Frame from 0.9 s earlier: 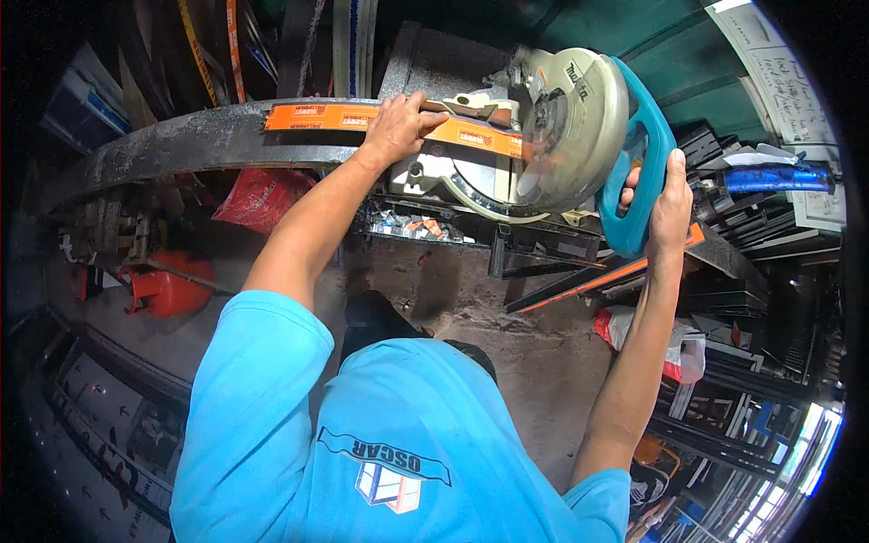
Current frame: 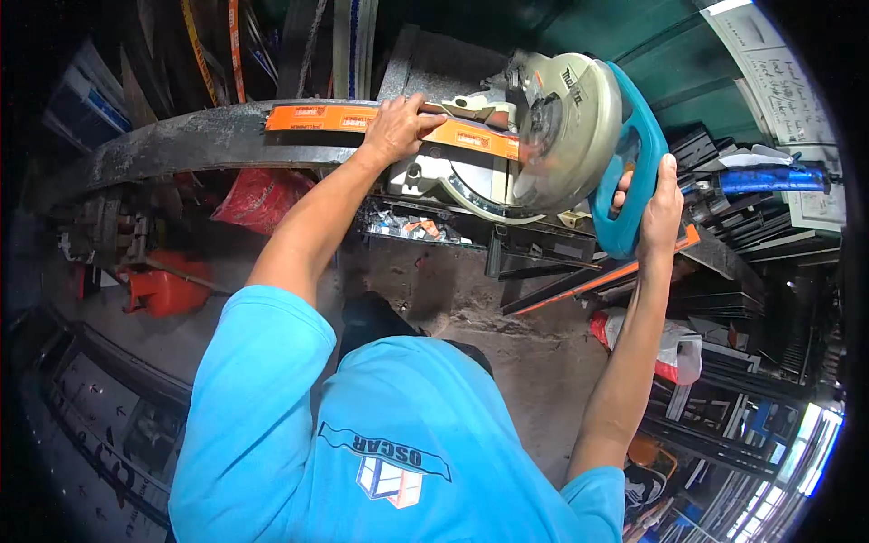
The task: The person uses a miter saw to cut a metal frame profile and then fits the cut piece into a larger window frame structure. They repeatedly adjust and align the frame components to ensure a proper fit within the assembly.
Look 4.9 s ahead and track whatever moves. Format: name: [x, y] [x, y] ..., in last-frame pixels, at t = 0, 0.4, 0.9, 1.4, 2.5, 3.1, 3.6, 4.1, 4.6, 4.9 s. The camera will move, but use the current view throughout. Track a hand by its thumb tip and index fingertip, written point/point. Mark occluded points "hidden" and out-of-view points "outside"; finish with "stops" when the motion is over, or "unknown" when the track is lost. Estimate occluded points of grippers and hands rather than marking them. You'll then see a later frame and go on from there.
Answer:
dark metal profile with orange film: [394, 125] [395, 124] [359, 153] [336, 318] [409, 477] [460, 537] outside outside outside outside
miter saw head with teal handle: [584, 141] [584, 142] [611, 115] [636, 141] hidden hidden hidden hidden hidden hidden
left hand: [426, 130]/[447, 118] [423, 131]/[447, 118] [378, 164]/[395, 139] [338, 331]/[338, 294] [427, 473]/[416, 459] [463, 536]/[448, 529] outside outside outside outside
right hand: [671, 158]/[634, 173] [671, 156]/[633, 175] [715, 96]/[701, 97] [501, 267]/[496, 249] [456, 418]/[455, 413] [443, 524]/[439, 519] outside outside outside/[420, 540] outside

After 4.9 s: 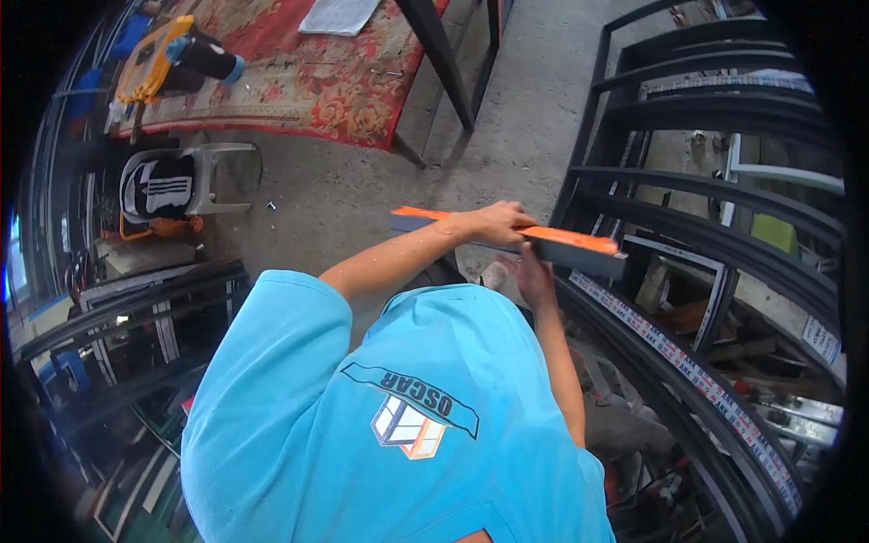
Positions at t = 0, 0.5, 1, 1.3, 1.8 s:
dark metal profile with orange film: [505, 238] [583, 270] [575, 304] [574, 295] [570, 286]
left hand: [523, 247]/[534, 224] [406, 283]/[412, 274] [413, 276]/[415, 267] [412, 278]/[421, 269] [392, 282]/[397, 272]
right hand: [528, 243]/[519, 232] [581, 275]/[580, 270] [578, 304]/[572, 300] [574, 297]/[569, 295] [567, 289]/[563, 289]

